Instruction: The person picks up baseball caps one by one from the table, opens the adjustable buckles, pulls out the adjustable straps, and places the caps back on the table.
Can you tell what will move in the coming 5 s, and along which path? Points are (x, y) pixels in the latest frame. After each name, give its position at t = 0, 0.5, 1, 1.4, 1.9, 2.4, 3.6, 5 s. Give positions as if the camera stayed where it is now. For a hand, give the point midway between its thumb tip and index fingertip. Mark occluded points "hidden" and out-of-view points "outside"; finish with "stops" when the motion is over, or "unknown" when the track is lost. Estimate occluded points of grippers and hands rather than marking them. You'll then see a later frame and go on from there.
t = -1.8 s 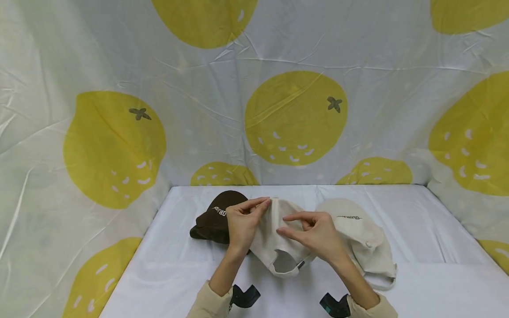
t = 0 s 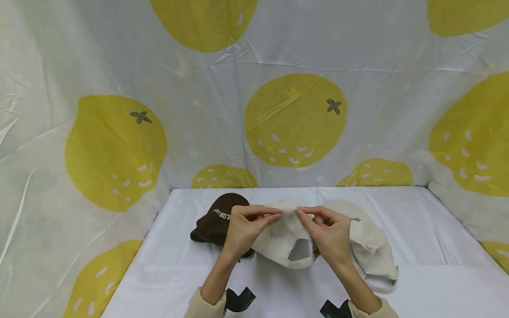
cream COLORADO baseball cap: (283, 233) (286, 230) (287, 230) (287, 229) (286, 224) (282, 216) (278, 219) (272, 219)
left hand: (276, 216) (300, 260) (304, 262) (304, 256) (299, 245) (281, 223) (264, 210) (280, 225)
right hand: (293, 212) (296, 210) (300, 209) (300, 208) (301, 206) (301, 208) (295, 224) (294, 227)

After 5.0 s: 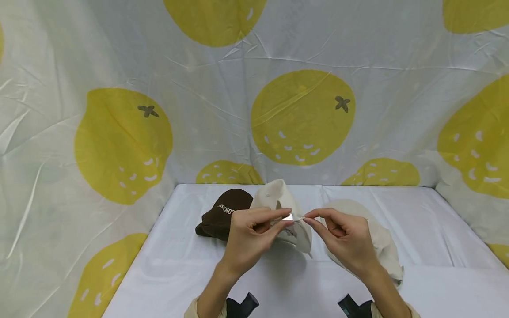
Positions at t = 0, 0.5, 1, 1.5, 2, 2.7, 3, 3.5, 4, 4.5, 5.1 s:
left hand: (288, 221) (290, 224) (288, 223) (288, 223) (291, 226) (293, 226) (291, 224) (281, 214) (280, 214) (268, 206) (236, 192)
right hand: (302, 224) (299, 227) (298, 224) (304, 225) (300, 227) (299, 227) (297, 225) (285, 232) (278, 233) stops

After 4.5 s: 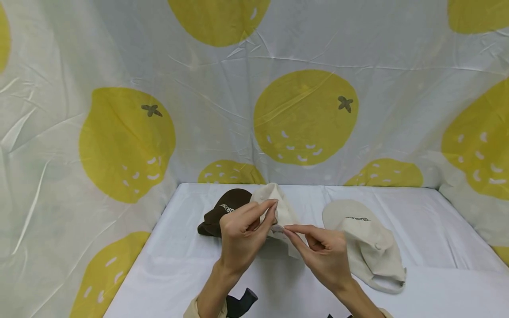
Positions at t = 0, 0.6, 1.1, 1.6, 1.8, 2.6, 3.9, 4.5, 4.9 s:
cream COLORADO baseball cap: (275, 217) (276, 217) (277, 217) (281, 213) (286, 213) stops
left hand: (270, 206) (239, 191) (240, 191) (255, 198) (262, 200) (284, 206) (288, 207) (290, 210) (292, 212)
right hand: (281, 233) (280, 236) (283, 233) (293, 223) (297, 219) unknown

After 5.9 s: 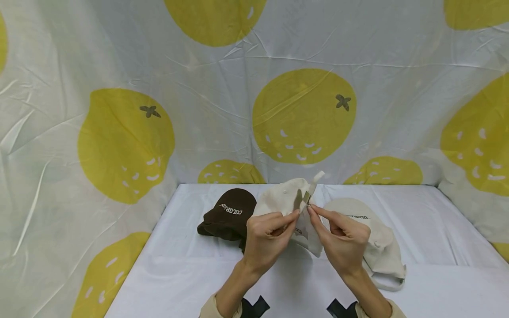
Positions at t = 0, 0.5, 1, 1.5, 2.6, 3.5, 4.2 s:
cream COLORADO baseball cap: (288, 213) (290, 213) (289, 214) (289, 214) (279, 223) (270, 232) (272, 241)
left hand: (293, 217) (284, 217) (264, 213) (267, 220) (258, 199) (258, 200) (261, 207)
right hand: (308, 210) (317, 205) (319, 202) (316, 205) (299, 226) (288, 257) (282, 266)

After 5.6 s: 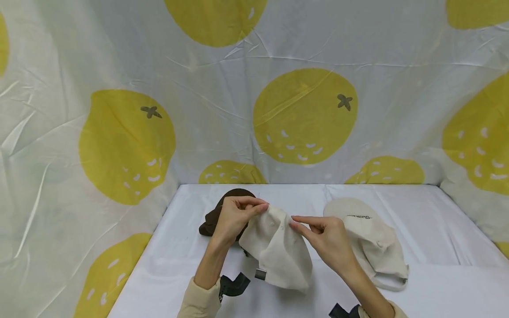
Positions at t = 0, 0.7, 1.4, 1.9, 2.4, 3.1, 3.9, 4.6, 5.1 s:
cream COLORADO baseball cap: (277, 246) (277, 247) (291, 241) (299, 219) (295, 200) (291, 223) stops
left hand: (262, 207) (262, 207) (268, 209) (279, 190) (277, 176) (274, 207) (273, 222) (322, 222) (355, 233)
right hand: (285, 224) (285, 225) (295, 218) (306, 194) (301, 178) (297, 210) (299, 226) (360, 224) (391, 233)

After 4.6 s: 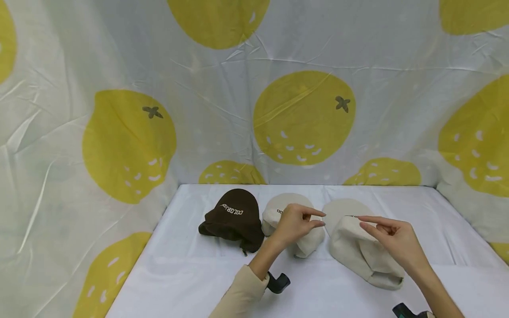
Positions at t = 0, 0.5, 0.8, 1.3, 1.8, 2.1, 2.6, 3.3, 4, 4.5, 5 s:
larger off-white baseball cap: (365, 241) (365, 241) (365, 241) (365, 240) (366, 241) (367, 245) (370, 262) (349, 269) (313, 262) (309, 255) (301, 244)
left hand: (320, 221) (352, 232) (358, 237) (358, 237) (356, 236) (355, 234) (346, 225) (318, 230) (286, 219) (282, 213) (275, 206)
right hand: (357, 223) (387, 233) (392, 240) (386, 245) (385, 247) (387, 242) (384, 230) (359, 230) (322, 224) (320, 217) (330, 233)

